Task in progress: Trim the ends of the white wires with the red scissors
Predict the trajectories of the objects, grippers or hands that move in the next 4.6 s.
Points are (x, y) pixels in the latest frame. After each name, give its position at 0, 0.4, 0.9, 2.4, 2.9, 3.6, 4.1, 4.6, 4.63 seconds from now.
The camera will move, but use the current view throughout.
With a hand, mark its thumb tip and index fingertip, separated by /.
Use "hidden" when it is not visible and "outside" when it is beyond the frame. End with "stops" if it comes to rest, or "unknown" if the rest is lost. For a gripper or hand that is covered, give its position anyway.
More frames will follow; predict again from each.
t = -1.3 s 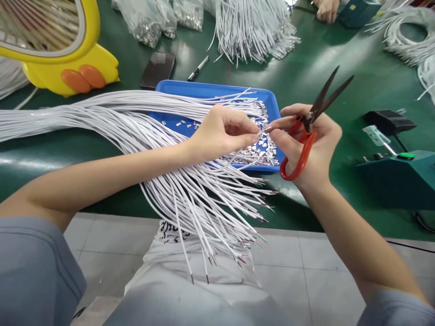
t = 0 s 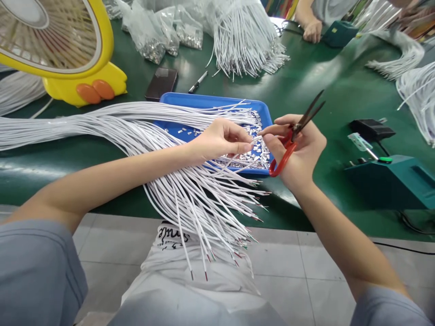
red-handled scissors: (294, 134) (288, 135) (284, 137) (299, 122) (296, 122) (310, 120) (318, 127) hidden hidden
white wire: hidden hidden hidden hidden hidden (238, 106) (279, 136) (247, 14) (248, 17)
left hand: (263, 153)/(252, 150) (252, 153)/(247, 151) (255, 151)/(251, 150) (194, 117)/(198, 122) (195, 118)/(200, 124) (230, 112)/(229, 119) (292, 140)/(296, 161) unknown
right hand: (262, 137)/(273, 124) (260, 136)/(265, 129) (253, 142)/(265, 127) (278, 120)/(287, 111) (276, 122)/(283, 114) (289, 118)/(299, 111) (294, 112)/(309, 108) unknown

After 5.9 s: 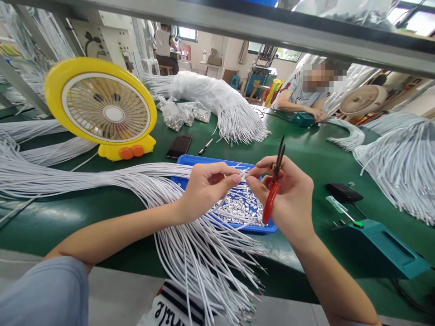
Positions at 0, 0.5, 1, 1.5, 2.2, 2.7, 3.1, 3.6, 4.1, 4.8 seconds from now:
red-handled scissors: (276, 176) (290, 172) (290, 179) (279, 182) (255, 173) (248, 178) (248, 179) (258, 175) (279, 174) (279, 172)
white wire: (241, 176) (239, 176) (240, 176) (238, 174) (233, 165) (234, 170) (234, 173) (226, 160) (240, 182) (242, 181)
left hand: (245, 175)/(242, 183) (244, 177)/(243, 179) (245, 179)/(247, 180) (243, 176)/(243, 181) (237, 168)/(237, 170) (238, 174)/(245, 173) (236, 174)/(243, 174) (235, 164)/(235, 165) (249, 178)/(240, 197) (249, 187)/(243, 188)
right hand: (244, 179)/(256, 168) (256, 170)/(271, 162) (253, 176)/(265, 167) (249, 178)/(256, 167) (239, 180)/(242, 163) (234, 185)/(234, 169) (232, 188)/(234, 174) (241, 180)/(244, 178) (246, 178)/(256, 166) (244, 183)/(260, 171)

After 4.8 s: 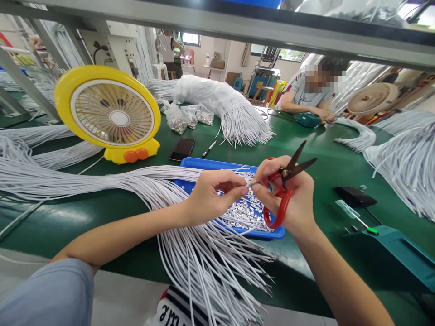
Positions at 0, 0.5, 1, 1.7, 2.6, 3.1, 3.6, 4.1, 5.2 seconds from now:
red-handled scissors: (285, 177) (289, 176) (280, 182) (275, 186) (279, 191) (282, 190) (284, 191) (291, 192) (267, 201)
white wire: (246, 186) (243, 185) (242, 187) (266, 256) hidden hidden hidden hidden hidden
white wire: hidden hidden hidden hidden hidden hidden hidden (238, 180) (242, 203)
left hand: (254, 192)/(247, 193) (247, 182)/(242, 195) (254, 182)/(240, 202) (266, 256)/(261, 259) (212, 184)/(209, 184) (204, 177)/(204, 181) (201, 177)/(204, 181) (233, 188)/(229, 193) (245, 209)/(242, 210)
right hand: (248, 188)/(265, 176) (256, 177)/(269, 172) (248, 184)/(259, 176) (258, 184)/(266, 178) (270, 184)/(272, 178) (272, 183)/(274, 179) (275, 184)/(275, 182) (279, 183)/(281, 181) (247, 203)/(255, 194)

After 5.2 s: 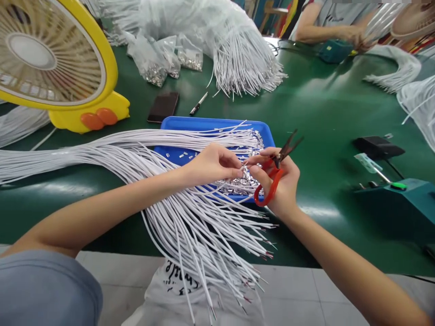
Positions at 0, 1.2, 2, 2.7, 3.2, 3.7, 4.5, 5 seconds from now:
red-handled scissors: (278, 163) (287, 164) (274, 162) (271, 168) (269, 167) (259, 165) (251, 169) (251, 169)
white wire: (242, 168) (239, 164) (239, 164) (241, 169) (241, 167) (239, 154) (240, 161) (239, 162)
left hand: (246, 176)/(242, 176) (241, 165)/(240, 173) (243, 168)/(238, 167) (243, 172)/(235, 171) (243, 170)/(237, 170) (239, 156)/(242, 161) (238, 162)/(246, 166) (240, 160)/(244, 164)
right hand: (248, 168)/(261, 155) (256, 164)/(265, 157) (251, 162)/(258, 151) (244, 169)/(253, 161) (245, 168)/(253, 160) (242, 167)/(244, 154) (236, 175)/(238, 158) (238, 174)/(236, 161)

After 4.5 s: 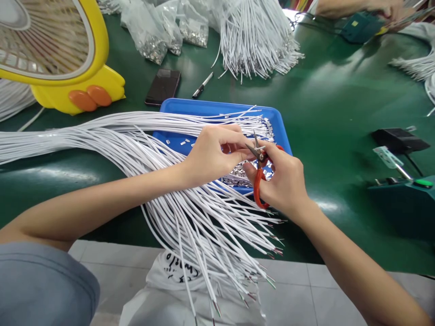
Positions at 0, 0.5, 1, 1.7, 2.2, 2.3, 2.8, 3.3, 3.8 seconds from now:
red-handled scissors: (262, 159) (262, 160) (306, 153) (298, 158) (304, 156) (306, 156) (308, 160) (305, 159) (306, 152)
white wire: (251, 150) (251, 151) (258, 154) (257, 160) (259, 160) (259, 161) (262, 163) (256, 159) (260, 159)
left hand: (249, 151)/(259, 156) (252, 149)/(256, 153) (260, 159)/(258, 163) (260, 161)/(254, 167) (261, 163)/(256, 166) (261, 163)/(257, 167) (264, 166)/(258, 174) (258, 163)/(251, 166) (263, 162)/(257, 168)
right hand: (245, 165)/(247, 147) (246, 164)/(245, 150) (264, 154)/(278, 139) (258, 159)/(272, 142) (258, 162)/(279, 146) (259, 163)/(280, 147) (264, 160)/(284, 148) (260, 161)/(283, 160) (269, 147)/(288, 145)

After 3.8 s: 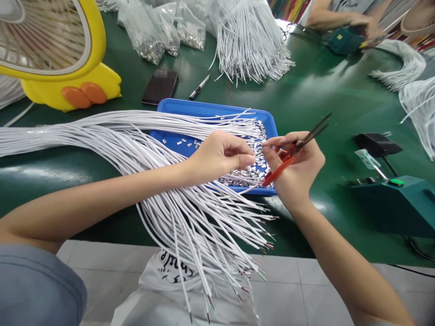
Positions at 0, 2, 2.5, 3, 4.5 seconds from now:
red-handled scissors: (295, 151) (294, 152) (297, 153) (303, 142) (332, 111)
right hand: (262, 147)/(279, 145) (281, 142)/(288, 142) (283, 141)/(287, 142) (278, 131)/(292, 126) (281, 112)/(298, 97)

